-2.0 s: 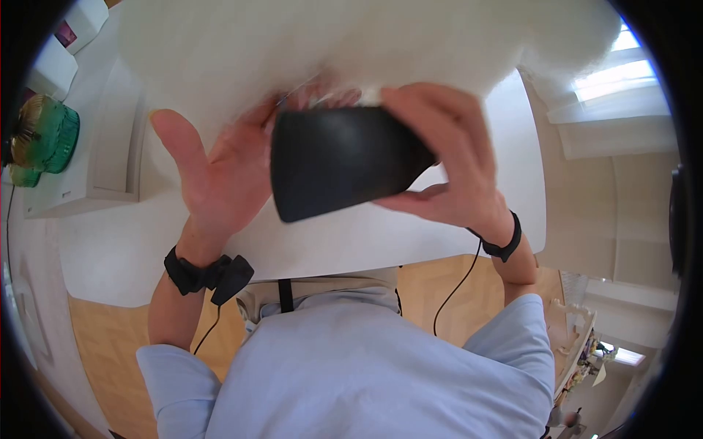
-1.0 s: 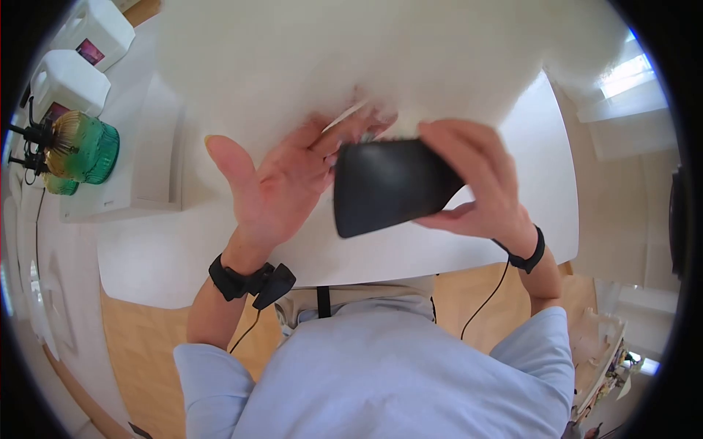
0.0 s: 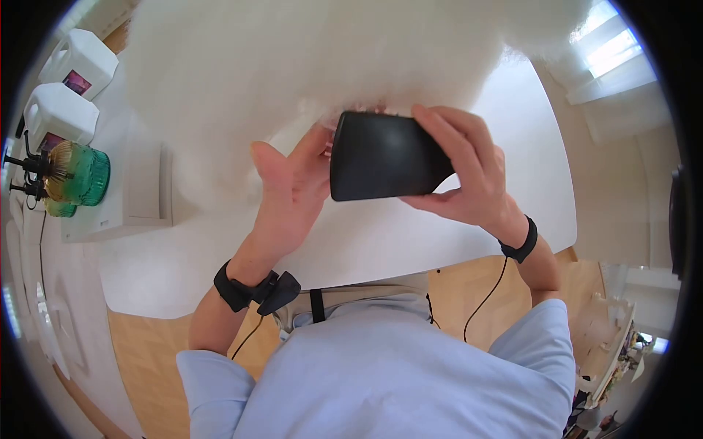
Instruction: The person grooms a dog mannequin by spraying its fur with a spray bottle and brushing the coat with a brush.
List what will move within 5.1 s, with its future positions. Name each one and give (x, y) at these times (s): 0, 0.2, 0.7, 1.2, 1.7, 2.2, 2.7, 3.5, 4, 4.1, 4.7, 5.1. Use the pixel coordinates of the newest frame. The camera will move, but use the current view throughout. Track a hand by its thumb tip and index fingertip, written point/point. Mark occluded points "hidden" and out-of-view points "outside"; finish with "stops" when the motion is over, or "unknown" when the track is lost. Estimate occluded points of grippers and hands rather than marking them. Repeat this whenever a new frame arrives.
black paddle brush with multicolored bristles: (398, 156) (400, 185) (424, 132) (494, 92) (423, 174) (424, 173) (456, 46) (332, 59) (266, 169) (260, 109) (235, 245) (323, 208)
left hand: (235, 144)/(358, 107) (242, 123)/(361, 104) (266, 109)/(363, 102) (230, 128)/(357, 98) (241, 120)/(356, 111) (254, 123)/(348, 107) (241, 130)/(319, 108) (250, 131)/(315, 106) (302, 171)/(305, 130) (333, 165)/(332, 130) (325, 265)/(338, 227) (340, 263)/(357, 224)
right hand: (405, 176)/(414, 112) (413, 193)/(411, 130) (429, 152)/(446, 93) (460, 142)/(508, 58) (434, 183)/(437, 118) (433, 184)/(427, 134) (448, 105)/outside (351, 115)/outside (317, 199)/(234, 118) (298, 171)/(237, 35) (252, 271)/(201, 207) (339, 235)/(310, 139)

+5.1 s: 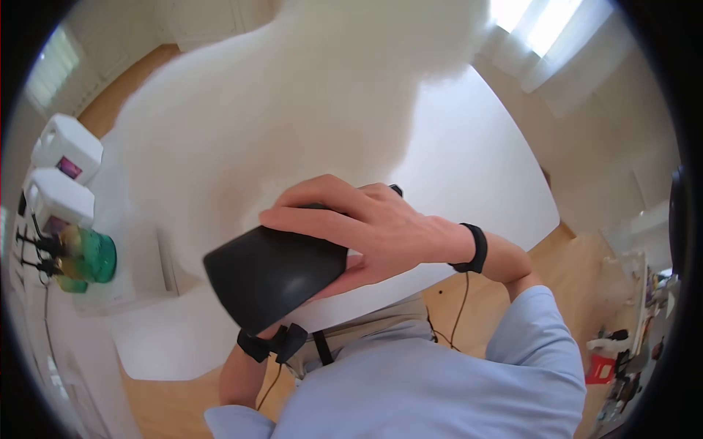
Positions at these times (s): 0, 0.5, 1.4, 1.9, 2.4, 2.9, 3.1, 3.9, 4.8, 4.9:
black paddle brush with multicolored bristles: (291, 267) (422, 210) (475, 206) (457, 209) (466, 208) (485, 174) (476, 161) outside (425, 85) (409, 118)
left hand: (325, 308)/(332, 273) (345, 250)/(350, 210) (423, 121)/outside (434, 103)/outside (413, 111)/(414, 4) (383, 119)/(359, 35) (377, 123)/(351, 43) (358, 89)/(355, 17) (294, 84)/(280, 39) (280, 84)/(264, 44)
right hand: (311, 285)/(268, 220) (430, 240)/(433, 161) (488, 209)/(464, 200) (463, 229)/(460, 198) (467, 224)/(459, 194) (501, 178)/(464, 164) (499, 161)/(459, 151) unknown

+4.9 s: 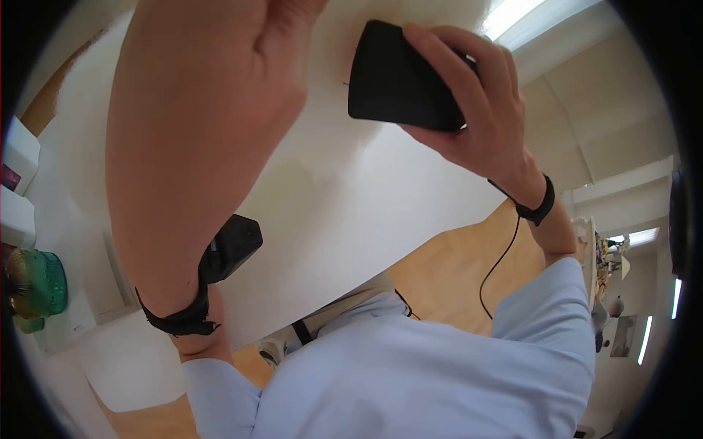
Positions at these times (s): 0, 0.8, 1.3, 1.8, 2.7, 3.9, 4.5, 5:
black paddle brush with multicolored bristles: (409, 82) (376, 157) (372, 183) (368, 199) (355, 197) (409, 200) (406, 119) (389, 170)
left hand: (269, 28)/outside (281, 40)/outside (231, 101)/(207, 56) (249, 90)/(231, 44) (238, 135)/(221, 82) (359, 95)/(416, 48) (366, 130)/(387, 71) (467, 156)/(498, 107)
right hand: (411, 101)/(412, 28) (380, 166)/(354, 128) (381, 190)/(356, 148) (380, 211)/(339, 175) (359, 199)/(323, 183) (414, 210)/(381, 181) (420, 106)/(399, 98) (399, 157)/(381, 154)

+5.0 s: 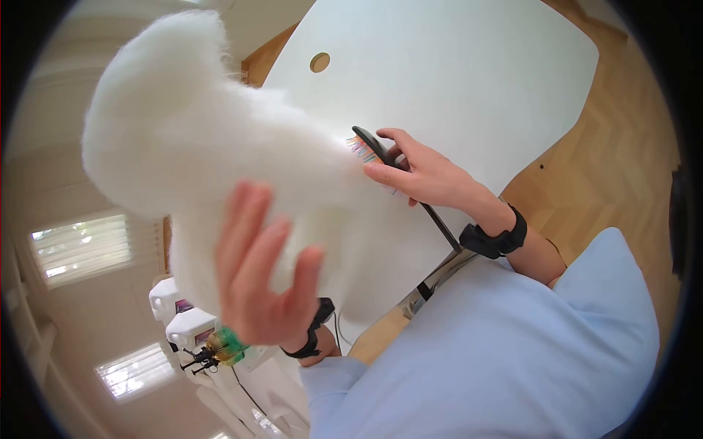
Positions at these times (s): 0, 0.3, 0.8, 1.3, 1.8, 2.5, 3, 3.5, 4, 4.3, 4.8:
black paddle brush with multicolored bristles: (387, 167) (416, 142) (293, 113) (336, 106) (351, 126) (368, 82) (238, 103) (283, 133) (319, 120) (308, 121) (345, 131)
left hand: (326, 234)/(281, 203) (363, 183)/(346, 131) (404, 251)/(408, 211) (376, 237)/(366, 213) (368, 218)/(360, 197) (393, 227)/(378, 170) (321, 247)/(310, 234) (252, 241)/(192, 231) (272, 151)/(209, 108) (292, 169)/(256, 131) (287, 161)/(272, 129)
right hand: (369, 169)/(385, 141) (395, 145)/(411, 110) (268, 132)/(291, 74) (309, 99)/(326, 87) (336, 139)/(351, 102) (342, 83)/(359, 50) (222, 157)/(247, 44) (263, 164)/(289, 74) (292, 153)/(313, 84) (293, 147)/(316, 77) (321, 132)/(338, 104)

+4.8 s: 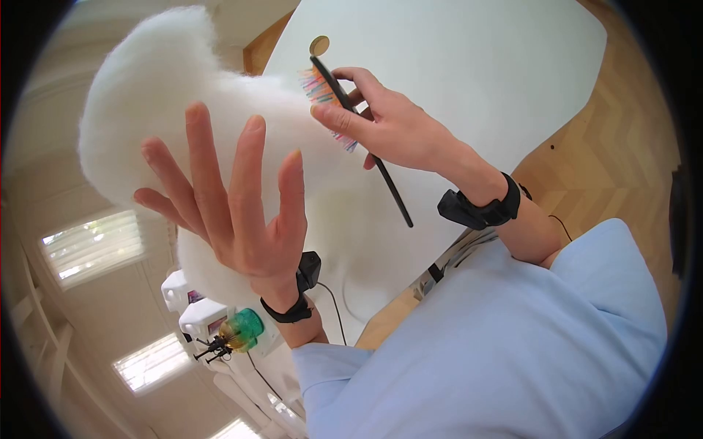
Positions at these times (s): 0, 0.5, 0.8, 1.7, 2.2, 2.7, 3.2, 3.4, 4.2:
black paddle brush with multicolored bristles: (344, 113) (380, 117) (352, 80) (363, 119) (327, 69) (353, 113) (310, 63) (304, 90) (344, 86)
left hand: (283, 147)/(262, 117) (349, 160)/(345, 118) (374, 216)/(372, 180) (321, 180)/(322, 184) (315, 162)/(310, 156) (335, 170)/(312, 165) (329, 179)/(317, 178) (314, 188)/(322, 199) (359, 243)/(327, 203)
right hand: (317, 116)/(336, 86) (355, 120)/(379, 99) (329, 46)/(333, 56) (335, 123)/(355, 106) (294, 89)/(313, 54) (325, 125)/(345, 90) (264, 73)/(282, 38) (271, 105)/(284, 56) (307, 90)/(320, 48)

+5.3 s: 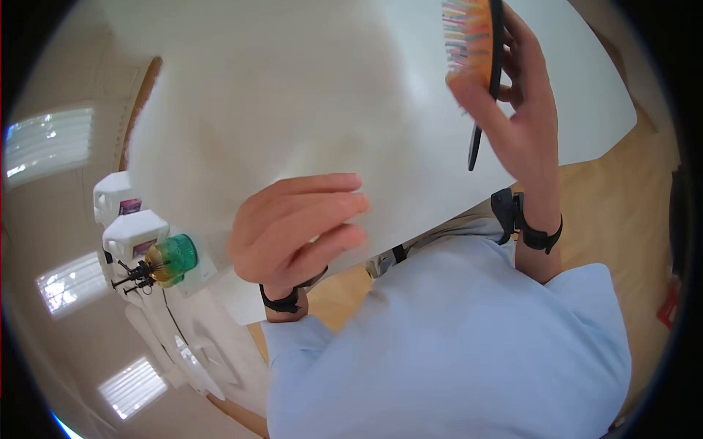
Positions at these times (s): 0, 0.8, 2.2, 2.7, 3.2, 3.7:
black paddle brush with multicolored bristles: (480, 53) (424, 167) (425, 122) hidden (211, 85) (320, 110)
left hand: (363, 230)/(349, 201) (363, 137)/(347, 131) (355, 148)/(340, 142) (179, 146)/(132, 148) (178, 161)/(130, 152) (185, 160)/(131, 149)
right hand: (431, 74)/(478, 3) (441, 190)/(392, 160) (436, 127)/(386, 106) unknown

